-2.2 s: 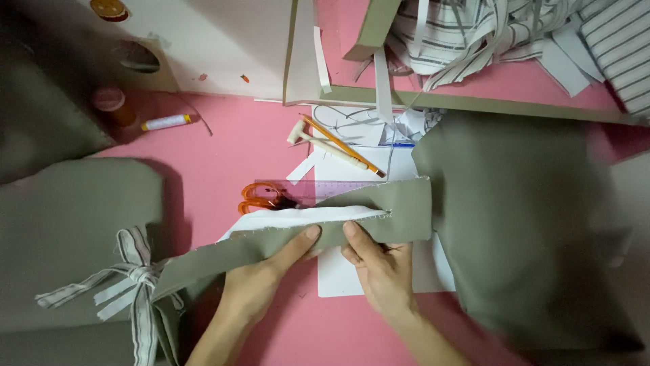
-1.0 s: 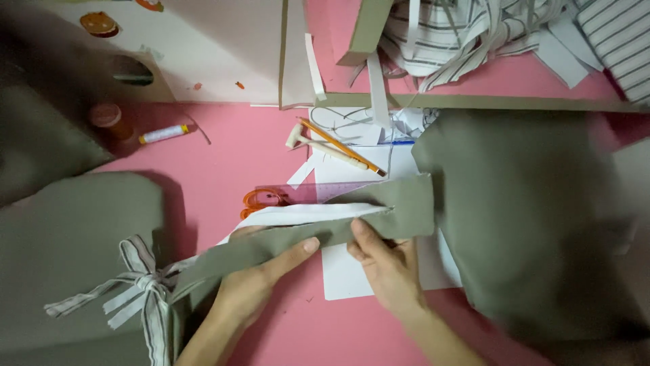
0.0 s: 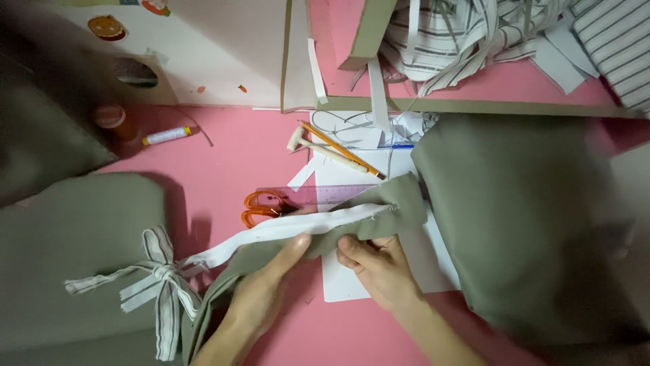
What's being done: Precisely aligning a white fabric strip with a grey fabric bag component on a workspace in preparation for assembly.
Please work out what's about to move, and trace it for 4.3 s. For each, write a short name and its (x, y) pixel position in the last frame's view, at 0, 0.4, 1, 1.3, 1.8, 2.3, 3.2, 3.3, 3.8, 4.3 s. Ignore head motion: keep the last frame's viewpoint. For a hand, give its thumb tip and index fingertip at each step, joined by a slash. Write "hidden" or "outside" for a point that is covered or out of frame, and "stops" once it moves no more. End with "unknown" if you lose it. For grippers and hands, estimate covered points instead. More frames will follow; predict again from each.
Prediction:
grey fabric bag panel with white zipper strip: (300, 236) (302, 238) (301, 235) (301, 238) (303, 237) (293, 239) (300, 236) (300, 236) (301, 237) (282, 233)
left hand: (307, 237)/(313, 213) (289, 225)/(294, 225) (313, 235)/(313, 225) (288, 224)/(287, 226) (294, 234)/(317, 216) (316, 235)/(311, 224) (322, 235)/(312, 224) (323, 235)/(314, 228) (325, 223)/(306, 228) (314, 217)/(298, 218)
right hand: (340, 240)/(348, 243) (334, 248)/(341, 251) (337, 241)/(354, 249) (335, 242)/(331, 238) (338, 246)/(347, 244) (336, 238)/(360, 250) (339, 233)/(372, 261) (340, 232)/(366, 259) (341, 234)/(358, 252) (345, 226)/(352, 229)

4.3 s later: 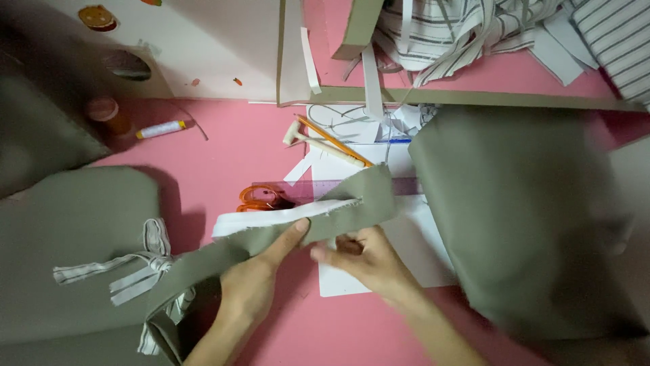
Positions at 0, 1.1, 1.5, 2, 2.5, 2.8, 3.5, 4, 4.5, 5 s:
grey fabric bag panel with white zipper strip: (278, 227) (284, 230) (288, 238) (293, 241) (295, 242) (292, 240) (296, 243) (295, 243) (298, 242) (278, 235)
left hand: (310, 210)/(294, 211) (307, 226)/(289, 216) (313, 235)/(274, 225) (317, 239)/(276, 224) (317, 239)/(283, 220) (312, 237)/(271, 223) (317, 238)/(286, 226) (315, 239)/(283, 225) (316, 236)/(294, 224) (308, 232)/(285, 218)
right hand: (342, 220)/(349, 223) (323, 239)/(321, 218) (329, 240)/(329, 221) (337, 236)/(333, 226) (336, 238)/(336, 227) (335, 240)/(338, 224) (339, 238)/(338, 221) (335, 241)/(336, 221) (342, 243)/(338, 224) (345, 255)/(349, 223)

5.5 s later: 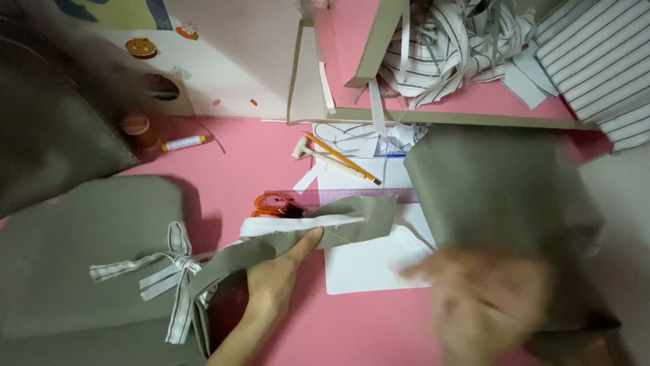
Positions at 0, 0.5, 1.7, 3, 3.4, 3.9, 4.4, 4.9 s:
left hand: (323, 231)/(301, 223) (322, 232)/(301, 223) (322, 232)/(302, 224) (324, 233)/(314, 232) (322, 238)/(316, 234) (320, 232)/(313, 230) (308, 225)/(305, 229) (320, 231)/(309, 226)
right hand: (397, 307)/(380, 307) (469, 257)/(448, 282) (344, 241)/(338, 235) (347, 242)/(341, 238) (342, 243)/(338, 240) (344, 240)/(339, 233) (355, 238)/(351, 240) (348, 240)/(346, 238)

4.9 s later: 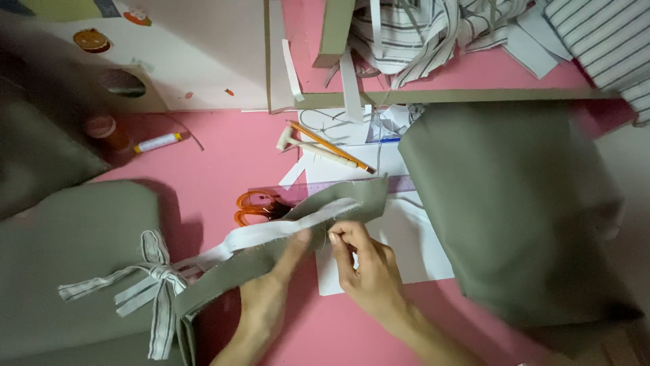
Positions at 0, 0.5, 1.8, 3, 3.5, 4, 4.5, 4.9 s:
grey fabric bag panel with white zipper strip: (284, 237) (287, 238) (286, 242) (285, 243) (286, 243) (287, 248) (287, 255) (284, 241)
sewing needle with thread: (327, 233) (326, 233) (320, 236) (316, 236) (316, 237) (316, 240) stops
left hand: (303, 233)/(292, 227) (307, 235)/(296, 223) (309, 237)/(304, 232) (302, 239)/(296, 230) (302, 238)/(299, 229) (304, 240)/(303, 236) (306, 251)/(293, 253) (299, 234)/(294, 229)
right hand: (336, 240)/(335, 238) (333, 241)/(333, 236) (328, 242)/(328, 245) (325, 245)/(325, 245) (326, 245)/(324, 245) (325, 245)/(323, 245) (324, 247)/(322, 247) (322, 249)/(328, 257)

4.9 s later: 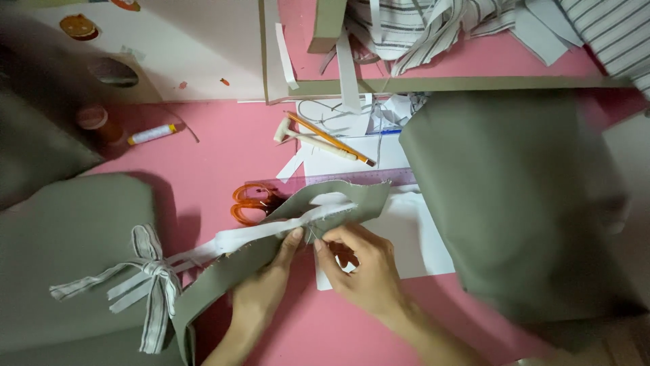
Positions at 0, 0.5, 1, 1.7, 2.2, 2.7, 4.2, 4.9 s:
grey fabric bag panel with white zipper strip: (281, 235) (288, 250) (278, 228) (296, 244) (298, 244) (304, 248) (301, 254) (301, 259)
left hand: (296, 228)/(291, 223) (311, 240)/(296, 218) (297, 226)/(290, 228) (310, 243)/(308, 224) (315, 241)/(308, 246) (316, 242)/(316, 236) (318, 253)/(316, 259) (319, 253)/(328, 239)
right hand: (319, 243)/(325, 252) (326, 242)/(328, 252) (347, 217)/(349, 228) (345, 235)/(338, 224) (348, 227)/(335, 223) (355, 235)/(329, 226) (365, 233)/(356, 231) (364, 242)/(357, 225)

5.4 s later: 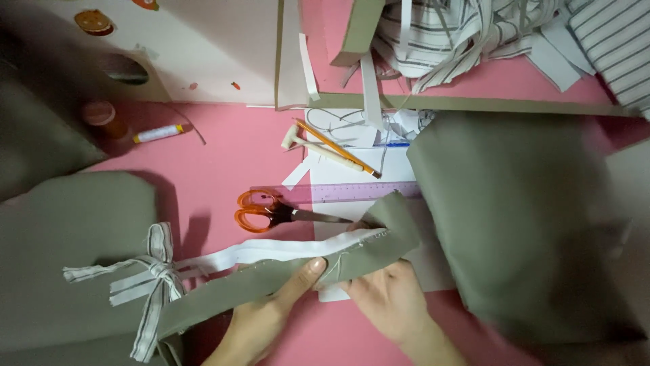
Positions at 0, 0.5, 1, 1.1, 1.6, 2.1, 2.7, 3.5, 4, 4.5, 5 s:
grey fabric bag panel with white zipper strip: (300, 262) (290, 267) (267, 252) (264, 249) (257, 246) (261, 238) (298, 268) (308, 266) (308, 262) (306, 259) (302, 256)
left hand: (317, 261)/(320, 276) (315, 265)/(318, 275) (286, 247)/(286, 237) (281, 243)/(286, 236) (275, 242)/(280, 226) (278, 232)/(273, 219) (338, 274)/(321, 248) (325, 275)/(325, 268) (324, 268)/(310, 233) (316, 261)/(309, 230) (310, 257)/(309, 232)
right hand: (367, 240)/(361, 222) (355, 247)/(345, 241) (346, 250)/(349, 253) (365, 238)/(366, 241) (381, 220)/(380, 220) (409, 206)/(405, 206) (339, 252)/(338, 233) (351, 258)/(355, 262) (351, 264)/(354, 256) (347, 265)/(353, 254) (351, 256)/(359, 248)

